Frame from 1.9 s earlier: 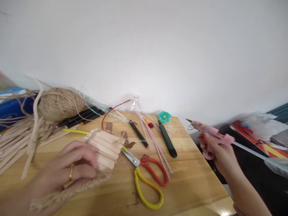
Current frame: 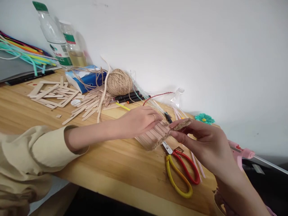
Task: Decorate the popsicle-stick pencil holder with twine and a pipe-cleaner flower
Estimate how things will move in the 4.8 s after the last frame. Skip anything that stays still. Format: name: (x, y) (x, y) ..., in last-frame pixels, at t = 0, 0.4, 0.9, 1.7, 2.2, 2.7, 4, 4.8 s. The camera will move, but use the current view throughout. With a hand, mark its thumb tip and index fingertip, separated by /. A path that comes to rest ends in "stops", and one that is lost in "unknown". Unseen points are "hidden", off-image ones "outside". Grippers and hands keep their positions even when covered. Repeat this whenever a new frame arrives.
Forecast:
popsicle-stick pencil holder: (152, 134) (154, 136) (157, 135) (161, 133) (161, 132) (154, 127) (155, 128) (153, 123)
braided twine strip: (172, 128) (170, 128) (171, 128) (172, 125) (170, 124) (161, 135) (168, 117) (168, 125)
left hand: (160, 122)/(163, 121) (161, 122)/(163, 123) (161, 124)/(165, 123) (163, 126)/(171, 133) (159, 125)/(173, 133) (156, 116)/(166, 111) (156, 131)/(158, 105) (156, 136)/(164, 102)
right hand: (169, 131)/(169, 134) (171, 128)/(170, 129) (171, 125)/(169, 126) (172, 126)/(171, 124) (173, 127)/(171, 121) (171, 138)/(175, 119) (163, 128)/(167, 116) (165, 129)/(163, 130)

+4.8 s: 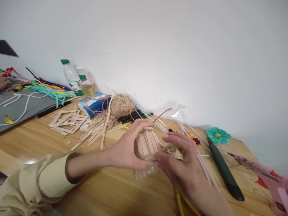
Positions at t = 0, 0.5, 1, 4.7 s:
popsicle-stick pencil holder: (148, 149) (151, 143) (151, 138) (147, 137)
braided twine strip: (162, 151) (161, 151) (163, 143) (153, 140)
left hand: (152, 164)/(156, 126) (154, 165)/(156, 136) (152, 157)/(153, 149) (146, 143)/(146, 141)
right hand: (162, 156)/(158, 158) (168, 145)/(168, 145) (165, 139)/(164, 139) unknown

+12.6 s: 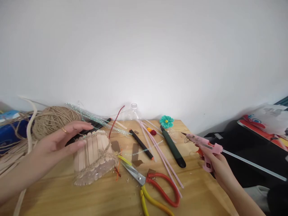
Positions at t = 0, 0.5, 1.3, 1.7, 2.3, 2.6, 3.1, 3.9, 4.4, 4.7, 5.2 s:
pink hot glue gun: (206, 147) (201, 146) (188, 142) stops
popsicle-stick pencil holder: (94, 157) (92, 157) (90, 152) (94, 149) (94, 150) (93, 151) (83, 160) (86, 167) (84, 168) (83, 165) (78, 165)
braided twine strip: (100, 163) (96, 163) (101, 155) (103, 155) (102, 154) (99, 155) (91, 160) (94, 167) (87, 176) (91, 175) (87, 174)
left hand: (85, 141)/(89, 130) (78, 136)/(84, 129) (90, 160)/(98, 160) (89, 160)/(100, 161) (88, 161)/(101, 160) (92, 159)/(93, 161) (79, 163)/(89, 162) (83, 181)/(95, 177) (84, 182)/(84, 178) (77, 176)/(77, 175) (72, 177)/(66, 182)

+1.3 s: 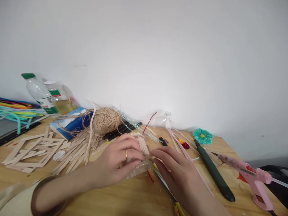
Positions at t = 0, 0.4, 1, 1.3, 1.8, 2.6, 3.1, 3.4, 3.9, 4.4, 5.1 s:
popsicle-stick pencil holder: (140, 153) (142, 151) (142, 151) (141, 152) (135, 159) (135, 165) (138, 166) (138, 163) (131, 161) (131, 163) (128, 163)
braided twine strip: (148, 158) (149, 159) (148, 157) (147, 158) (141, 161) (143, 167) (140, 174) (142, 174) (138, 172) (131, 170) (128, 169)
left hand: (139, 160)/(147, 162) (138, 159)/(148, 164) (137, 160)/(149, 163) (140, 159)/(143, 162) (131, 159)/(141, 162) (133, 177)/(144, 177) (140, 178)/(138, 175) (134, 171)/(134, 170) (126, 170)/(125, 173) (123, 168)/(122, 171) (124, 165)/(119, 164)
right hand: (159, 157)/(147, 152) (161, 160)/(151, 159) (161, 159)/(151, 158) (155, 156)/(147, 157) (144, 159)/(139, 163) (140, 166)/(136, 174) (140, 175)/(145, 176) (141, 173)/(143, 176) (138, 172)/(138, 171) (134, 174)/(129, 175) (135, 176)/(134, 165)

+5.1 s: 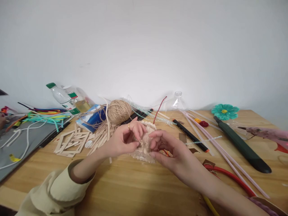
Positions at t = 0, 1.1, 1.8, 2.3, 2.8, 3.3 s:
braided twine strip: (145, 146) (156, 145) (154, 144) (153, 144) (155, 142) (155, 142)
left hand: (141, 144)/(136, 143) (151, 144)/(148, 145) (144, 147)/(149, 147) (142, 142)/(147, 145) (142, 145)/(149, 148) (144, 145)/(149, 150)
right hand: (152, 151)/(149, 142) (164, 147)/(158, 136) (159, 141)/(158, 139) (161, 140)/(161, 141) (162, 140)/(160, 142) (162, 140)/(158, 141)

